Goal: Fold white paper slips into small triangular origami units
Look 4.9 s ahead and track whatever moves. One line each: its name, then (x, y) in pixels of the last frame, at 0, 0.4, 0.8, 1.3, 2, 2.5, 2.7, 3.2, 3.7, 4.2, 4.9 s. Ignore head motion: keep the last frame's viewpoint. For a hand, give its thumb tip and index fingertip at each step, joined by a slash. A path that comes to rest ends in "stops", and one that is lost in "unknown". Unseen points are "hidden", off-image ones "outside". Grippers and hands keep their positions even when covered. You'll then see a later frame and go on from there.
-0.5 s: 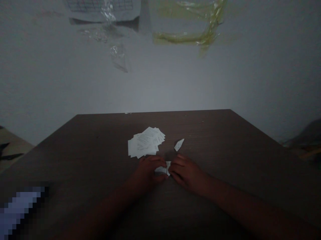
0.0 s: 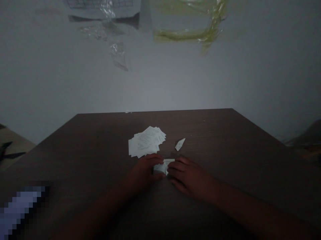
left hand: (160, 175)/(164, 164) (161, 176)/(165, 165) (161, 176)/(165, 164) (162, 175)/(166, 163) (162, 174)/(166, 166) (161, 174)/(165, 167) (161, 174)/(165, 166) (159, 175)/(164, 164) (161, 175)/(168, 167) (164, 178)/(170, 171) (164, 178)/(169, 170)
right hand: (170, 180)/(168, 178) (169, 186)/(165, 175) (169, 187)/(163, 175) (169, 188)/(164, 173) (169, 188)/(164, 175) (178, 167)/(174, 164) (175, 172)/(169, 169) (174, 181)/(163, 177) (174, 179)/(163, 173) (174, 172)/(173, 167) (175, 166)/(178, 165)

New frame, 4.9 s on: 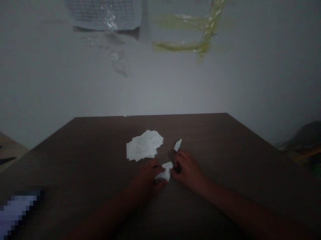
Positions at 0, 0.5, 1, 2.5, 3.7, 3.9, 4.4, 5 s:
white paper slip: (166, 171) (165, 172) (166, 173) (163, 176) stops
left hand: (161, 182)/(166, 174) (160, 181)/(166, 174) (159, 182)/(166, 176) (155, 181)/(157, 187) (155, 181)/(159, 179) (156, 181)/(159, 180) (157, 187)/(160, 182) (157, 187)/(161, 182)
right hand: (172, 169)/(175, 169) (172, 169)/(175, 169) (167, 182)/(171, 178) (173, 193)/(166, 192) (174, 194)/(164, 195) (173, 195)/(165, 195) (174, 195)/(166, 196) (174, 193)/(164, 194)

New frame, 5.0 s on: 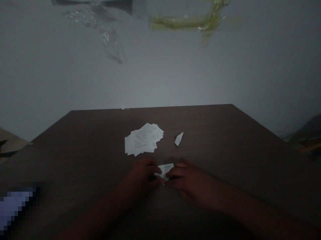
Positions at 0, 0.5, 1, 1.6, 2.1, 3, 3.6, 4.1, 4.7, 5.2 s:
white paper slip: (164, 171) (164, 171) (164, 171) (164, 172) (164, 173) (165, 171) (164, 172) (169, 188) (164, 182) (164, 182)
left hand: (157, 181)/(161, 176) (156, 180)/(162, 177) (156, 180)/(162, 177) (157, 179)/(162, 180) (155, 179)/(159, 174) (154, 183)/(161, 177) (153, 177)/(160, 177) (155, 182)/(166, 188) (154, 192)/(162, 185) (154, 186)/(160, 189)
right hand: (175, 188)/(164, 189) (174, 189)/(164, 189) (174, 189)/(162, 188) (179, 186)/(161, 187) (178, 187)/(161, 187) (177, 186)/(161, 188) (175, 187)/(164, 187) (175, 178)/(164, 180) (170, 190)/(166, 184) (169, 184)/(169, 187)

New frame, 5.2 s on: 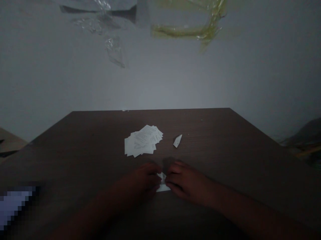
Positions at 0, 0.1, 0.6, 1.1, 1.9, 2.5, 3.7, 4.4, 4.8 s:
white paper slip: (162, 183) (163, 184) (161, 178) (159, 176) (159, 175) (163, 175) (167, 179) (171, 162) (172, 168)
left hand: (153, 187)/(159, 190) (153, 185)/(159, 187) (155, 173)/(160, 176) (153, 173)/(161, 172) (146, 175)/(158, 171) (150, 180)/(160, 173) (154, 184)/(163, 177) (154, 176)/(161, 160) (160, 181)/(170, 173)
right hand: (167, 185)/(167, 188) (166, 183)/(166, 185) (164, 187)/(161, 185) (165, 187)/(159, 180) (169, 181)/(166, 178) (170, 170)/(170, 171) (173, 176)/(173, 173) (177, 165)/(176, 164) (174, 173)/(168, 170)

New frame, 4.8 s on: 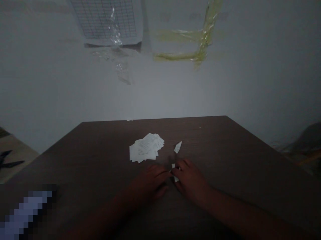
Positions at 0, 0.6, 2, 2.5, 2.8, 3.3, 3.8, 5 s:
white paper slip: (174, 173) (169, 188) (166, 179) (161, 171) stops
left hand: (163, 186)/(172, 178) (160, 190)/(166, 185) (160, 186)/(159, 189) (157, 176)/(158, 179) (157, 175)/(159, 177) (157, 176)/(163, 175) (159, 174)/(162, 175) (157, 172)/(163, 168)
right hand: (176, 179)/(171, 176) (174, 191)/(167, 190) (171, 182)/(171, 186) (166, 188)/(162, 176) (166, 192)/(161, 174) (166, 194)/(161, 174) (166, 192)/(162, 173) (163, 199)/(159, 174)

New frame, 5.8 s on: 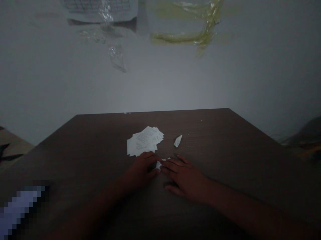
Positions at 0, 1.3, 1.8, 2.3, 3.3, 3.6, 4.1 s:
white paper slip: (160, 164) (161, 167) (161, 167) (162, 167) (163, 168) (166, 168) (167, 170)
left hand: (156, 171)/(161, 163) (154, 170)/(161, 171) (154, 174)/(161, 168) (154, 175)/(162, 166) (152, 176)/(162, 170) (154, 175)/(163, 167) (155, 176)/(160, 174)
right hand: (163, 190)/(158, 170) (162, 195)/(155, 179) (166, 181)/(160, 176) (172, 165)/(167, 160) (171, 167)/(165, 158) (171, 170)/(163, 163) (174, 170)/(171, 169)

